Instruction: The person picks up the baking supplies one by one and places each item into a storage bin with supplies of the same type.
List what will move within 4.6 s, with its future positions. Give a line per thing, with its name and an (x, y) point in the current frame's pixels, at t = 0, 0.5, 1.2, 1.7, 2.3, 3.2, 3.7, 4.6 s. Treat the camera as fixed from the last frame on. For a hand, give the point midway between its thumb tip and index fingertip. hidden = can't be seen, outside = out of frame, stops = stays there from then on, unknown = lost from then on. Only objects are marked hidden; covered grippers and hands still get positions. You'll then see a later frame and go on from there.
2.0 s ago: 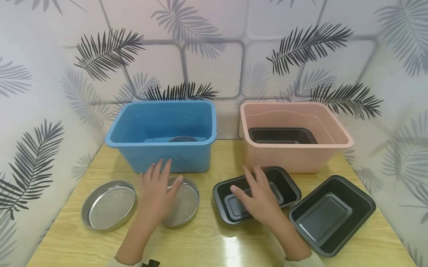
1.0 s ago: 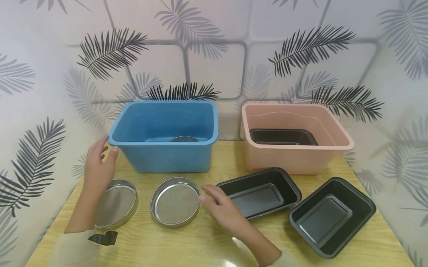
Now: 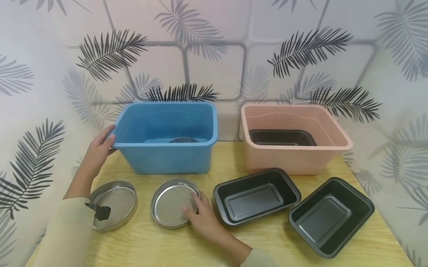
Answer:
round metal sieve: (175, 203) (171, 205) (171, 205) (169, 197) (173, 175) (176, 144) (178, 127) (167, 115)
right hand: (191, 192) (192, 192) (193, 193) (193, 186) (197, 165) (200, 138) (199, 121) (186, 112)

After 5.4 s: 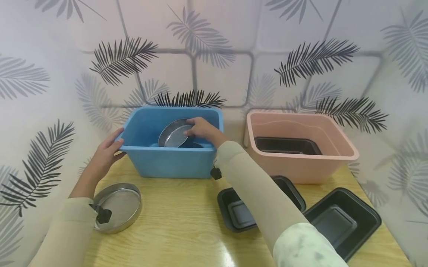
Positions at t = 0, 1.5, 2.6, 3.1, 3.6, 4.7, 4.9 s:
round metal sieve: (177, 135) (184, 142) stops
round metal sieve: (116, 208) (116, 208) (116, 208) (116, 208) (116, 208) (124, 204) (125, 204)
right hand: (189, 127) (179, 124) (151, 172) (146, 186) (140, 193) (148, 188) (150, 187)

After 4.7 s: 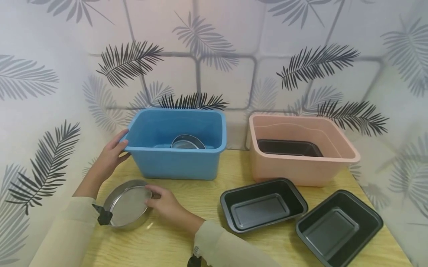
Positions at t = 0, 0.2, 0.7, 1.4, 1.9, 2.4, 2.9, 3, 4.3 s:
round metal sieve: (128, 204) (129, 204) (128, 211) (135, 210) (135, 206) (139, 198) (147, 189) (148, 187) (181, 127)
right hand: (152, 188) (153, 188) (155, 189) (160, 191) (159, 189) (164, 183) (173, 174) (173, 173) (203, 120)

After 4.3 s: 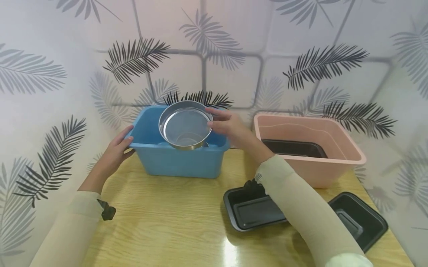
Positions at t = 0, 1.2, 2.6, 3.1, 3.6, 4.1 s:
round metal sieve: (186, 125) (192, 130) (202, 141) stops
right hand: (208, 118) (206, 121) (214, 120) (234, 120) (261, 123) (301, 127)

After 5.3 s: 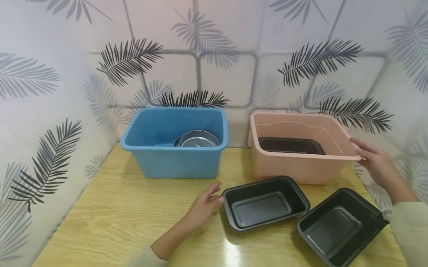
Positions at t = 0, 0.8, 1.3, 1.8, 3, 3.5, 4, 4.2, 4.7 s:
black loaf pan: (265, 202) (266, 203) (266, 201) (263, 196) (282, 185) (296, 154) (302, 137) (303, 131) (299, 130)
left hand: (222, 185) (231, 192) (230, 188) (227, 184) (234, 168) (247, 143) (259, 127) (262, 121) (267, 119)

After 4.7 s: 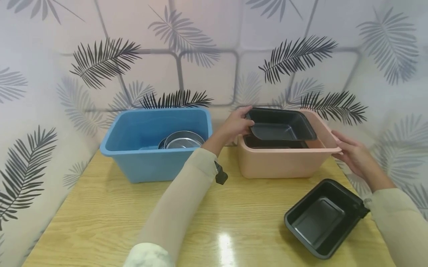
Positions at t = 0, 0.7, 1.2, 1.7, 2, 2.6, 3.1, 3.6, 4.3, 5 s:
black loaf pan: (280, 126) (277, 134) (280, 135) (277, 141) stops
left hand: (251, 116) (259, 121) (260, 123) (261, 121) (263, 118) (269, 124) (268, 148) (272, 179) (290, 210) (290, 207)

